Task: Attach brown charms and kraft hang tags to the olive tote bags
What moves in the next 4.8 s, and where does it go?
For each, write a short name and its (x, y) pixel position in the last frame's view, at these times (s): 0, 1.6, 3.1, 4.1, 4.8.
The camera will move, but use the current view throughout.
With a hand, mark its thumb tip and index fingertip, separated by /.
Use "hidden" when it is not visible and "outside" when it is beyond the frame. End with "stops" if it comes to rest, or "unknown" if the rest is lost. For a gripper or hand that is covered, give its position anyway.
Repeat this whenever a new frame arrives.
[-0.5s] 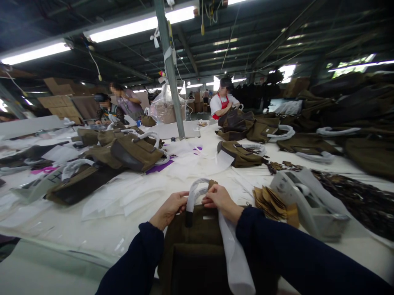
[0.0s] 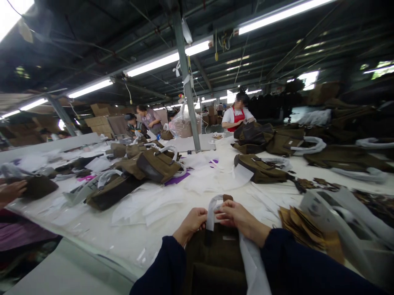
olive tote bag with wrapped handles: (219, 261) (237, 283) stops
kraft hang tag with barcode: hidden (222, 251) (212, 253) (210, 250) (212, 249)
left hand: (212, 218)/(211, 222) (211, 223)/(207, 225) (215, 241)/(218, 244) (211, 228)/(209, 229) (210, 227)/(209, 229)
right hand: (218, 208)/(223, 208) (212, 225)/(213, 227) unknown

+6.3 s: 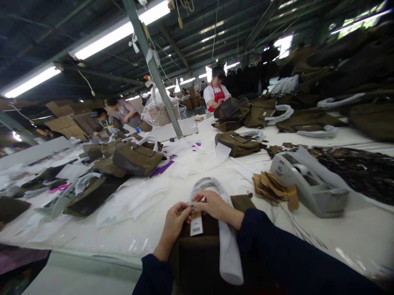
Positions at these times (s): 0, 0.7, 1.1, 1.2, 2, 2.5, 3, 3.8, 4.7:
olive tote bag with wrapped handles: (208, 250) (226, 251) (218, 247) (210, 260) (201, 264) (193, 222) (202, 240) (227, 229) (222, 214)
kraft hang tag with barcode: (196, 224) (197, 218) (196, 197) (198, 202) hidden hidden hidden hidden hidden
left hand: (192, 208)/(191, 210) (192, 249)/(195, 246) (179, 208)/(186, 202) (196, 202)/(198, 192) (198, 194)/(199, 212) (159, 245)/(170, 246) unknown
right hand: (198, 203)/(195, 201) (222, 196)/(225, 190) (231, 222)/(226, 213) (223, 241)/(217, 233) (212, 227)/(207, 236) (198, 179)/(200, 181) (218, 206)/(216, 209) (231, 199)/(229, 198) (230, 229)/(232, 226)

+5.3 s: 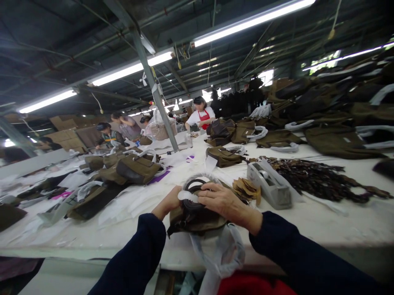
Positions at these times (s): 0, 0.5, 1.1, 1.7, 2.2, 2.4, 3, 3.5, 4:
olive tote bag with wrapped handles: (206, 216) (206, 203) stops
coiled dark brown strap: (193, 197) (183, 227) (173, 220) (173, 218) (174, 219) (175, 220) (176, 215) (176, 213) (172, 213)
left hand: (191, 199)/(191, 201) (191, 201)/(192, 196) (170, 208)/(176, 208) (165, 207)/(169, 208) (168, 208)/(173, 207) (169, 209)/(173, 208) (171, 206)/(171, 212) (173, 202)/(174, 205) (164, 209)/(164, 209)
right hand: (204, 207)/(197, 205) (194, 238)/(191, 238) (181, 230)/(176, 230) (176, 208)/(177, 201) (173, 218)/(177, 225) (178, 217)/(182, 225) (182, 212)/(185, 221) (184, 209)/(186, 217) (210, 229)/(211, 233)

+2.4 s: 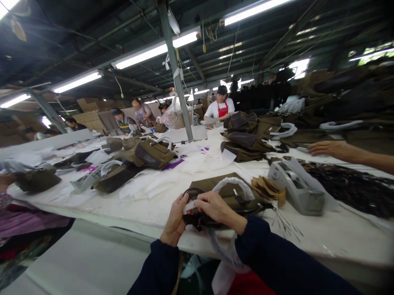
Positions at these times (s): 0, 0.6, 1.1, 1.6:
coiled dark brown strap: (193, 206) (195, 202) (194, 199) (187, 200)
left hand: (189, 195)/(191, 195) (190, 192)/(190, 198) (192, 189)/(191, 192) (180, 195)/(180, 194)
right hand: (197, 204)/(201, 212) (200, 200)/(204, 209) (203, 198)/(205, 205) (228, 220)/(228, 225)

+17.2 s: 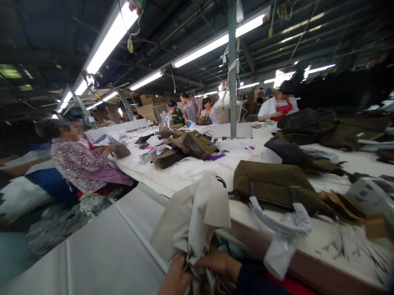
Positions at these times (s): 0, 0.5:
crumpled stuffing paper: (192, 225) (212, 225)
left hand: (192, 270)/(196, 256) (187, 258)/(187, 250)

